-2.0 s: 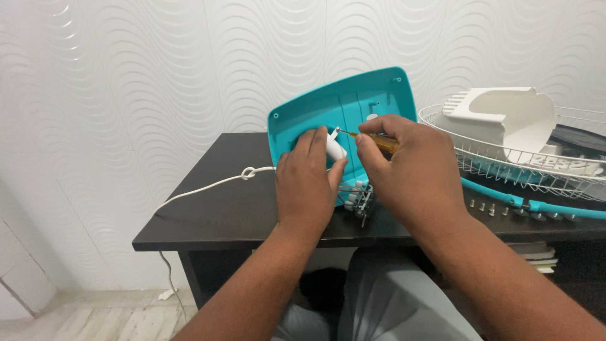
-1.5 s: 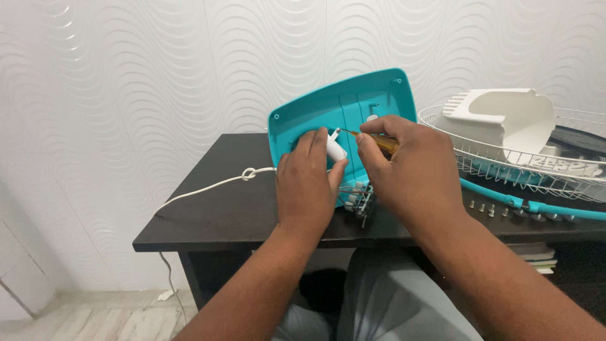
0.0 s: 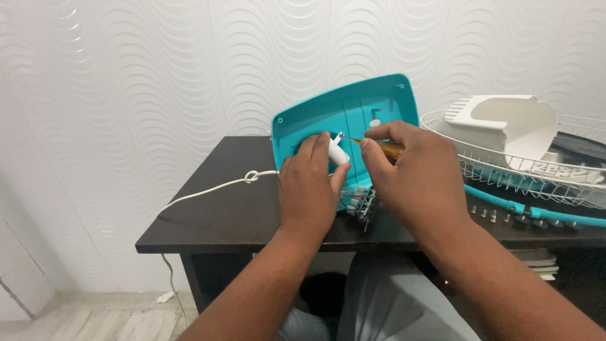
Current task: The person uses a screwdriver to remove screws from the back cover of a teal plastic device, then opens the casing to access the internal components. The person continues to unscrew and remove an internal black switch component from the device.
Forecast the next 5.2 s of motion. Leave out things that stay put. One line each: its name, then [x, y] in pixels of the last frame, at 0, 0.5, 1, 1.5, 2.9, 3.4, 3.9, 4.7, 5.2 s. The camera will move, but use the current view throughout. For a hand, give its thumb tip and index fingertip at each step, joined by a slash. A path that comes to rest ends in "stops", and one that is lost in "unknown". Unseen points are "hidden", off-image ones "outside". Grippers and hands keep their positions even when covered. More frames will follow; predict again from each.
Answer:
amber-handled screwdriver: [381, 147] [379, 144] [381, 144] [376, 138] [376, 135] [382, 135] stops
right hand: [366, 141]/[371, 135] [363, 139]/[369, 133] [361, 134]/[367, 133] [357, 139]/[372, 137] [357, 137]/[367, 134] [360, 126]/[365, 142] [359, 122]/[369, 141] [361, 122]/[365, 141] [365, 122]/[367, 139]

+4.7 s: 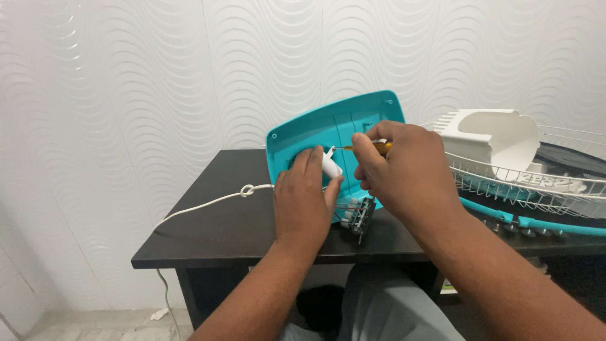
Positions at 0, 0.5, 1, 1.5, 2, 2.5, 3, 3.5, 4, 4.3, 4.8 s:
right hand: [355, 137]/[358, 155] [358, 137]/[361, 154] [358, 138]/[362, 153] [357, 139]/[361, 152] [356, 140]/[360, 153] [353, 140]/[363, 163] [342, 142]/[363, 158] [347, 148]/[360, 148] [349, 154]/[361, 147] stops

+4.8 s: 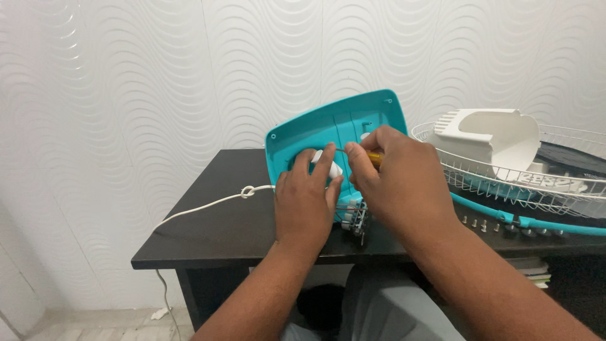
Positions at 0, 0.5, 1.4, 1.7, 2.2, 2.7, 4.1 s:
amber-handled screwdriver: [370, 157] [374, 158] [373, 129] [358, 149] [347, 137] [362, 135] [515, 224]
left hand: [341, 182]/[329, 146] [340, 182]/[329, 147] [342, 181]/[330, 147] [337, 183]/[329, 146] [338, 184]/[328, 149] [344, 188]/[340, 151] [344, 185]/[329, 152]
right hand: [350, 154]/[362, 154] [348, 149]/[361, 152] [366, 151]/[361, 139] [339, 149]/[344, 143] [336, 152]/[338, 147] [349, 154]/[354, 152] [499, 244]/[506, 249]

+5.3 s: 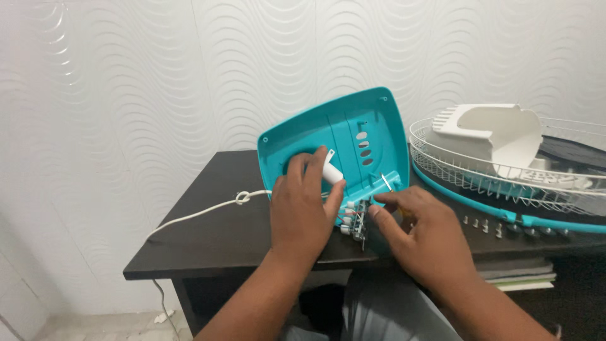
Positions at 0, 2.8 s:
white cylindrical capacitor: [330, 171] [330, 199]
right hand: [378, 214]/[381, 201] [345, 216]/[367, 197]

